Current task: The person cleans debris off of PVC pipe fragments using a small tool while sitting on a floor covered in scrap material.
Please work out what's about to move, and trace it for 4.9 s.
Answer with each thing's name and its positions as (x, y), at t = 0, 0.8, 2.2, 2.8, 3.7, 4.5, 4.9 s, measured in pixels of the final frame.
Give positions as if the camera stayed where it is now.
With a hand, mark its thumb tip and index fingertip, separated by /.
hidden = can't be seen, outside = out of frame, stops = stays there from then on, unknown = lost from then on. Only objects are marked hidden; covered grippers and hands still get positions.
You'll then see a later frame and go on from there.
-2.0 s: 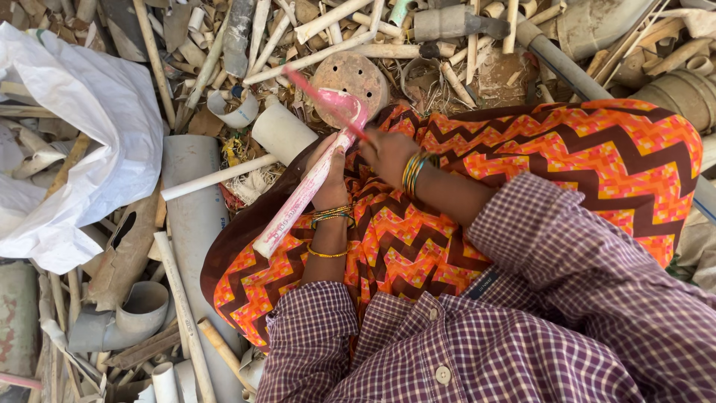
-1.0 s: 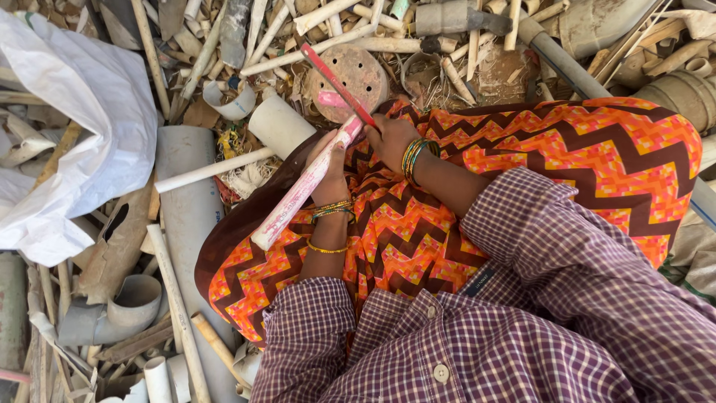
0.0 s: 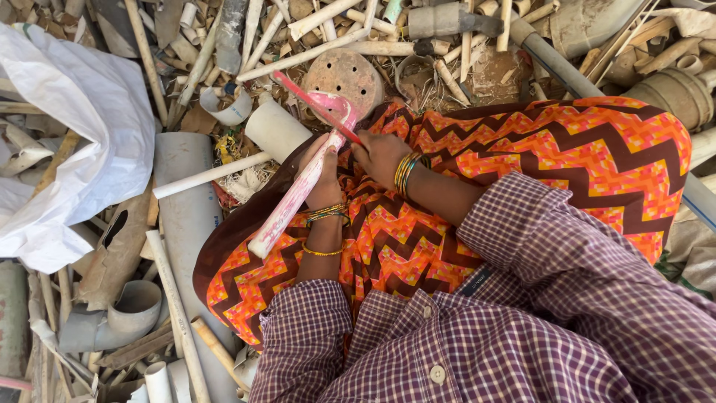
red flat scraper blade: (320, 110) (321, 107) (319, 106) (320, 102) (319, 101) (312, 111) (328, 94)

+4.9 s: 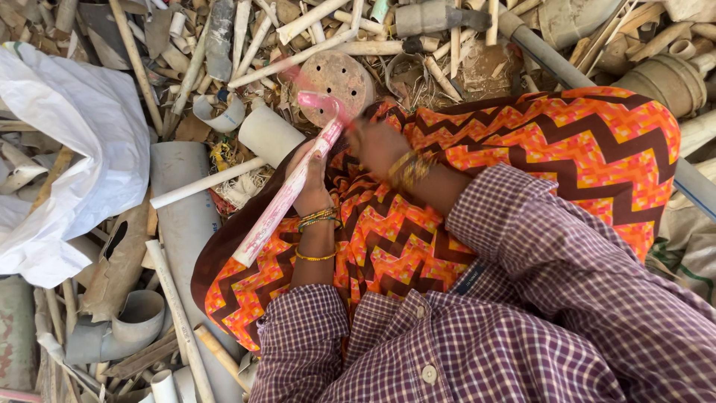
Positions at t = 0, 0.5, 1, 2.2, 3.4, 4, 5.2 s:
bent pink and white PVC pipe: (296, 179) (292, 176) (303, 173) (304, 178) (298, 174) (297, 174) (316, 185)
red flat scraper blade: (319, 94) (337, 66) (320, 78) (304, 109) (297, 115) (301, 107) (338, 102)
left hand: (314, 151)/(317, 140) (299, 151)/(305, 144) (310, 146)/(317, 134) (319, 149)/(322, 136) (304, 151)/(310, 140) (299, 148)/(311, 138) (334, 151)/(347, 151)
right hand: (347, 135)/(355, 131) (358, 112)/(364, 112) (354, 127)/(357, 131) (339, 146)/(346, 143) (342, 145)/(346, 136) (340, 145)/(348, 148) (370, 153)/(370, 154)

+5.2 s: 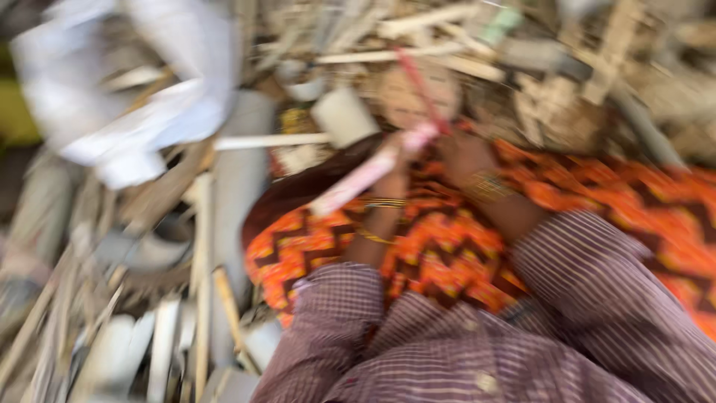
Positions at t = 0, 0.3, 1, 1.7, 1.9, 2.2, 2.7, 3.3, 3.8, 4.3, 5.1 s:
bent pink and white PVC pipe: (378, 166) (428, 170) (399, 140) (378, 121) (376, 125) (376, 124) (375, 126) (377, 128) (380, 126) (388, 128) (387, 133)
red flat scraper blade: (423, 91) (477, 116) (440, 83) (390, 74) (401, 65) (402, 63) (389, 80) (404, 73) (406, 72) (414, 58) (392, 80)
left hand: (407, 137)/(417, 141) (460, 155)/(468, 155) (416, 126)/(423, 124) (390, 104)/(398, 96) (384, 111)/(395, 101) (384, 109)/(394, 98) (382, 110)/(395, 101) (379, 111)/(388, 105) (385, 109)/(394, 103) (404, 111)/(398, 110) (405, 113)/(399, 109)
right hand: (439, 149)/(439, 149) (481, 170)/(482, 164) (451, 135)/(459, 142) (412, 121)/(421, 129) (418, 116)/(430, 126) (419, 112)/(433, 117) (408, 124)/(419, 127) (418, 115)/(429, 120) (418, 120)/(429, 119) (422, 109)/(431, 116) (410, 124)/(421, 133)

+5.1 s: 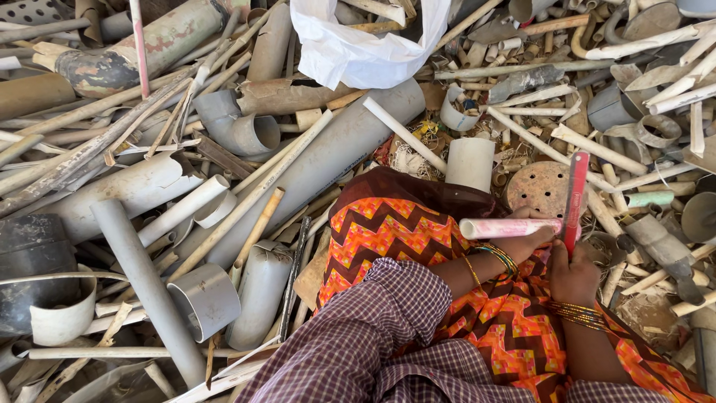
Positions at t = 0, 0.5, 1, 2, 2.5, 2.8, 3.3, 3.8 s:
red flat scraper blade: (575, 201) (604, 203) (601, 198) (578, 198) (591, 202) (597, 199) (593, 201) (584, 200)
right hand: (558, 241)/(555, 252) (573, 240)/(566, 252) (572, 236)/(568, 249) (563, 239)/(558, 249) (571, 241)/(562, 253) (571, 244)/(566, 253) (571, 244)/(567, 258) (563, 243)/(567, 252)

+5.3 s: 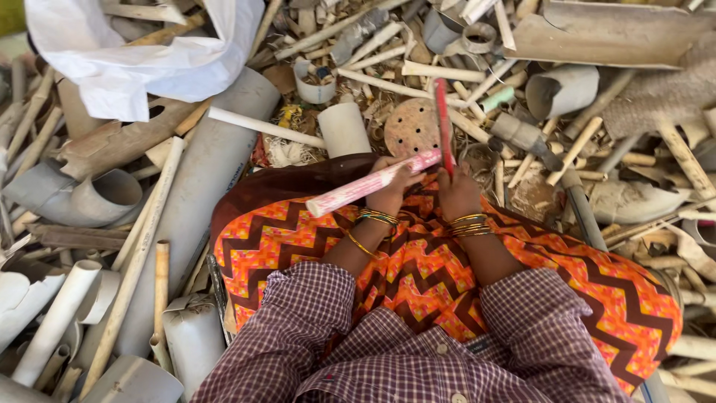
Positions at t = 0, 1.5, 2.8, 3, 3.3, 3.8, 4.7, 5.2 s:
red flat scraper blade: (444, 127) (427, 133) (417, 134) (435, 125) (417, 133) stops
right hand: (437, 172)/(443, 177) (437, 173)/(438, 175) (425, 176)/(429, 177) (431, 174)/(432, 177) (424, 175)/(428, 177) (426, 172)/(429, 177) (429, 169)/(433, 173) (429, 171)/(434, 181)

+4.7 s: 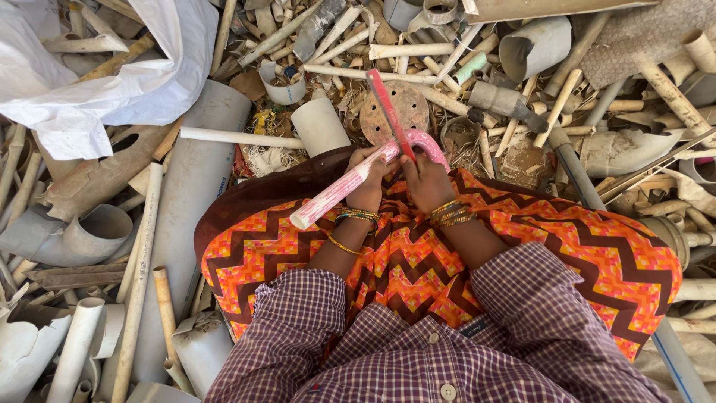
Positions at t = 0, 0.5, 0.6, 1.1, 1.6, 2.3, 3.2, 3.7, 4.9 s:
red flat scraper blade: (392, 115) (388, 119) (388, 119) (408, 105) (411, 105) (405, 112) (413, 112) (396, 119) (407, 107)
left hand: (381, 157)/(382, 149) (385, 158)/(387, 149) (385, 158)/(386, 150) (389, 158)/(389, 147) (390, 159)/(389, 150) (365, 148)/(371, 151) (392, 161)/(391, 149) stops
right hand: (406, 154)/(411, 157) (407, 156)/(414, 165) (405, 157)/(413, 164) (411, 151)/(409, 174) (414, 152)/(413, 170) (413, 153)/(420, 161) (421, 151)/(428, 159) (413, 154)/(418, 168) (415, 150)/(415, 169)

